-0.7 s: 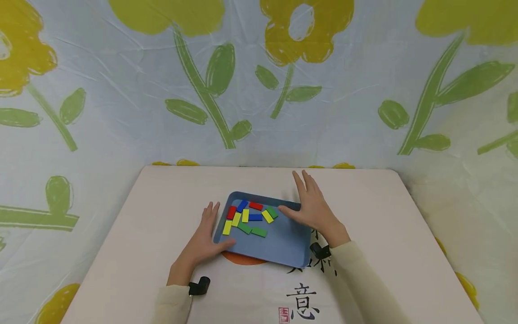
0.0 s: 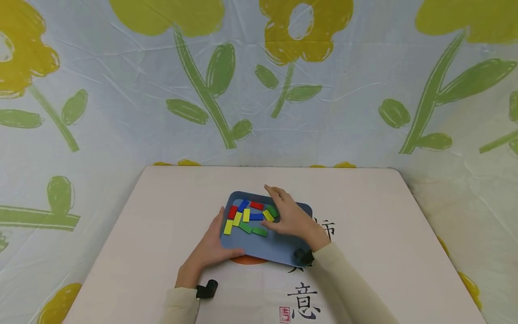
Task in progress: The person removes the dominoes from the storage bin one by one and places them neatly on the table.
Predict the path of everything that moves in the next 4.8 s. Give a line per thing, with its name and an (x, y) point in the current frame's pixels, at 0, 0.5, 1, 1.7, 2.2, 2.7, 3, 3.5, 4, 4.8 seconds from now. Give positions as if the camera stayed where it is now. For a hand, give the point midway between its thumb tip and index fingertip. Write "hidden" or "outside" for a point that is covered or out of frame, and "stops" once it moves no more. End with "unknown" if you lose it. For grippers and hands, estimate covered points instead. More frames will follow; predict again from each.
green domino: (272, 211) (273, 212) (270, 217) (269, 216) (269, 217) (270, 218) (271, 219) (287, 212) (316, 207) (321, 206)
right hand: (263, 205) (267, 213) (267, 218) (267, 218) (267, 220) (268, 222) (270, 223) (286, 214) (316, 209) (322, 206)

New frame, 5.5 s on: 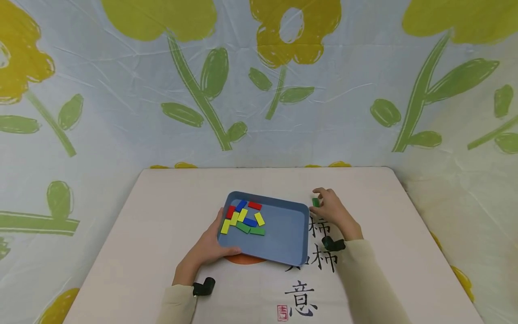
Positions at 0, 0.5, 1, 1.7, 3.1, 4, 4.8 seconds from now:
yellow domino: (260, 219) (260, 219) (260, 219) (259, 218) (262, 220) (265, 219) (309, 196)
right hand: (313, 200) (289, 195) (264, 211) (258, 220) (259, 222) (263, 221) (309, 198)

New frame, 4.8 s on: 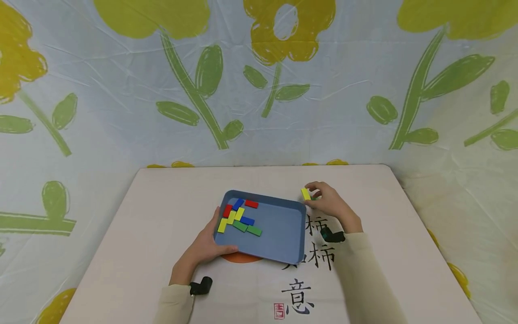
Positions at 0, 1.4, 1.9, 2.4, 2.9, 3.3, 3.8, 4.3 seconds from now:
yellow domino: (306, 194) (320, 202) stops
right hand: (305, 196) (321, 202) (307, 195) (277, 204) (254, 227) (251, 234) stops

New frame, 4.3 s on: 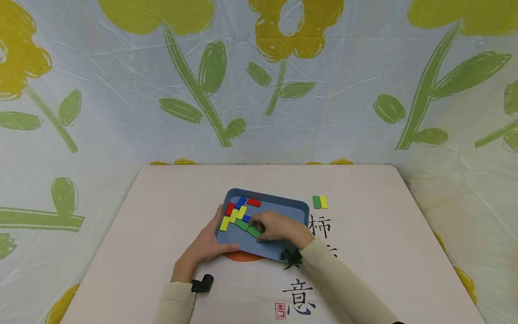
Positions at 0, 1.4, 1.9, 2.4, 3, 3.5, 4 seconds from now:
green domino: (254, 232) (273, 209) (284, 202) (296, 200) (311, 200) (324, 201) (329, 201)
right hand: (253, 236) (273, 211) (285, 203) (297, 201) (313, 202) (325, 203) (330, 203)

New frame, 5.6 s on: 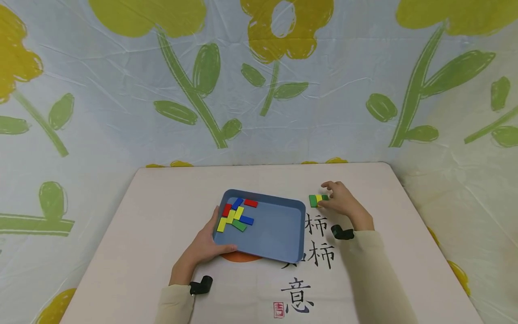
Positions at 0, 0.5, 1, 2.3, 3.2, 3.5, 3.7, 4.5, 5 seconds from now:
blue domino: (247, 220) (247, 220) (247, 220) (246, 221) (246, 222) (248, 219) (255, 213) (287, 192) (316, 194)
right hand: (321, 195) (296, 190) (272, 199) (245, 222) (244, 225) (248, 222) (255, 216) (287, 195) (317, 197)

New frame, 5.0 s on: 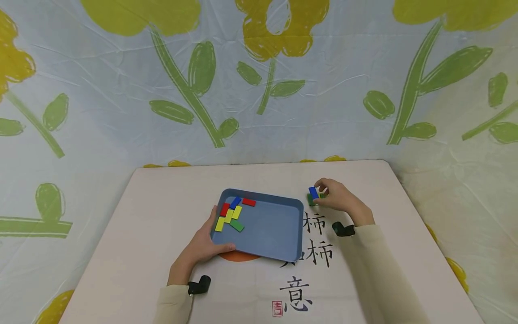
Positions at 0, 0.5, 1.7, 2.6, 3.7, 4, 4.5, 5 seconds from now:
blue domino: (314, 193) (329, 196) stops
green domino: (236, 226) (236, 226) (236, 226) (236, 226) (236, 226) (237, 227) (238, 224) (250, 212)
right hand: (315, 195) (332, 199) (323, 191) (252, 212) (234, 230) (235, 231) (237, 227) (250, 214)

